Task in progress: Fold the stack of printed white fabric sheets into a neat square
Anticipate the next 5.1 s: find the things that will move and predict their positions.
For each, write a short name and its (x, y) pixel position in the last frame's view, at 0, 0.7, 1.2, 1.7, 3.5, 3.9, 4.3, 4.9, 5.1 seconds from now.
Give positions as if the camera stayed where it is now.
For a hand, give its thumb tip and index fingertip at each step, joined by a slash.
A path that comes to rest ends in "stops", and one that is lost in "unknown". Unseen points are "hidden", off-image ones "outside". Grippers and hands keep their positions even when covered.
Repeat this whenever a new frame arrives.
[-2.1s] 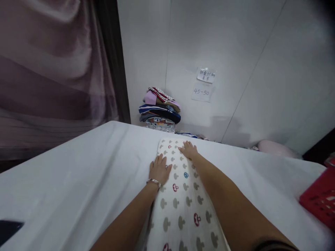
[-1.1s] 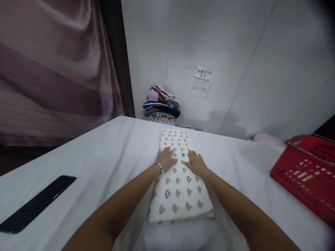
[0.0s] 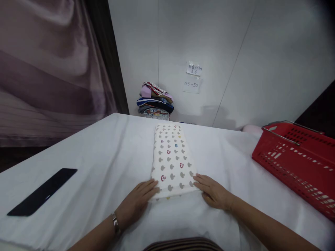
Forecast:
white mushroom-print cloth: (172, 157) (172, 153) (172, 151) (170, 176) (166, 154) stops
left hand: (146, 199)/(160, 190) (150, 185)/(158, 177) (152, 180)/(157, 176) (140, 223)/(149, 219) (150, 139)/(148, 140) (149, 151)/(144, 150) (152, 158)/(147, 153) (150, 157)/(146, 157) (149, 157)/(147, 157)
right hand: (206, 194)/(195, 184) (201, 192)/(192, 180) (197, 190)/(188, 179) (218, 226)/(202, 219) (170, 141)/(172, 133) (163, 148)/(166, 141) (160, 151)/(164, 144) (165, 146)/(169, 140) (170, 147)/(174, 142)

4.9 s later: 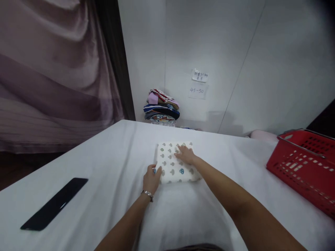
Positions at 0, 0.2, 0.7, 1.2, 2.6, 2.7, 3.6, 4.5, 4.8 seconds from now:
white mushroom-print cloth: (176, 162) (177, 163) (176, 162) (177, 163) (181, 166) (181, 166) (178, 162) (167, 172) (172, 174)
left hand: (160, 167)/(156, 166) (159, 167)/(156, 166) (160, 168)/(156, 166) (160, 172)/(156, 171) (116, 189)/(107, 184) (114, 189)/(104, 184) (164, 164)/(160, 163) (141, 169)/(133, 169) (149, 163)/(143, 160)
right hand: (175, 155)/(178, 148) (180, 156)/(183, 149) (158, 154)/(161, 147) (158, 154)/(160, 148) (196, 161)/(200, 154) (197, 162)/(200, 156) (195, 165)/(200, 159) (178, 156)/(180, 150) (185, 159)/(187, 158)

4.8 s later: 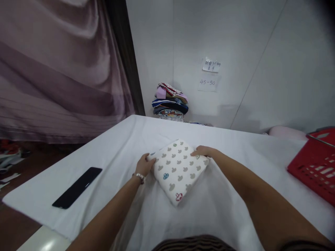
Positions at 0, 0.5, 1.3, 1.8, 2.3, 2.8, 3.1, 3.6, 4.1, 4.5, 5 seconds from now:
white mushroom-print cloth: (178, 169) (193, 166) (187, 156) (187, 155) (187, 156) (186, 156) (186, 156) (187, 157) (186, 156) (187, 159) (189, 157)
left hand: (155, 157)/(150, 153) (181, 148)/(175, 146) (202, 165)/(197, 161) (206, 181)/(203, 173) (200, 175)/(199, 177) (198, 172)/(198, 177) (199, 173)/(199, 178) (204, 183)/(200, 182) (203, 185)/(200, 181) (204, 193)/(205, 181) (164, 163)/(159, 157)
right hand: (192, 155)/(194, 154) (215, 171)/(216, 174) (216, 169)/(216, 168) (214, 149)/(216, 154) (217, 151)/(214, 152) (214, 154)/(212, 148) (214, 154)/(210, 149) (218, 156)/(213, 152) (215, 156)/(213, 151) (206, 157)/(204, 148) (189, 185)/(185, 167)

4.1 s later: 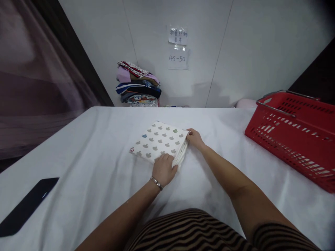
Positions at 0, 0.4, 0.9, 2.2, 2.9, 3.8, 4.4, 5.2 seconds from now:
white mushroom-print cloth: (161, 142) (159, 146) (160, 144) (160, 145) (160, 147) (158, 147) (156, 146) (160, 149)
left hand: (176, 166)/(174, 163) (177, 172)/(177, 161) (136, 155)/(131, 150) (137, 150)/(138, 147) (139, 156)/(138, 160) (171, 164)/(170, 169) (173, 154)/(175, 158) (148, 157)/(150, 156)
right hand: (188, 136)/(186, 132) (177, 139)/(175, 131) (161, 169)/(157, 154) (165, 167)/(161, 156) (168, 154)/(167, 152) (169, 160)/(163, 157) (174, 157)/(168, 146) (169, 142)/(166, 137)

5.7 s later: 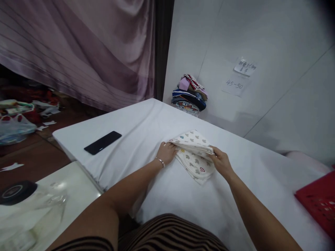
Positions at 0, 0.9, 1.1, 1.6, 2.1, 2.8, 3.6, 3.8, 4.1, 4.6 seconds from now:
white mushroom-print cloth: (195, 152) (193, 150) (194, 149) (192, 151) (210, 154) (210, 151) (209, 153) stops
left hand: (177, 150)/(178, 148) (172, 150)/(175, 150) (172, 150)/(174, 150) (172, 150)/(174, 151) (184, 145)/(186, 145) (188, 139)/(190, 140) (191, 137)/(189, 137) stops
right hand: (210, 154)/(205, 149) (200, 175)/(194, 168) (204, 171)/(198, 164) (211, 146)/(212, 150) (231, 152)/(232, 156) (200, 142)/(198, 140) (214, 136)/(217, 134) (214, 135)/(217, 134) (213, 134)/(217, 133) (211, 132)/(212, 132)

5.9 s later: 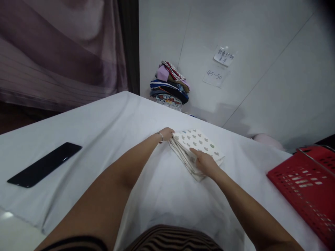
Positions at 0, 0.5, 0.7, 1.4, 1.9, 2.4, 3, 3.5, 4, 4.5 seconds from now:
left hand: (172, 137)/(175, 136) (172, 137)/(175, 137) (172, 138)/(175, 136) (172, 139)/(175, 137) (173, 139)/(175, 136) (172, 139)/(175, 135) (172, 140)/(175, 137) (172, 140)/(173, 134) (175, 144)/(175, 148) (178, 148)/(179, 151)
right hand: (199, 159)/(191, 149) (193, 169)/(187, 162) (194, 173)/(191, 162) (196, 170)/(193, 168) (190, 174)/(188, 166) (197, 163)/(192, 161) (191, 176)/(187, 164) (198, 164)/(193, 164) (198, 165)/(192, 162) (205, 151)/(206, 145)

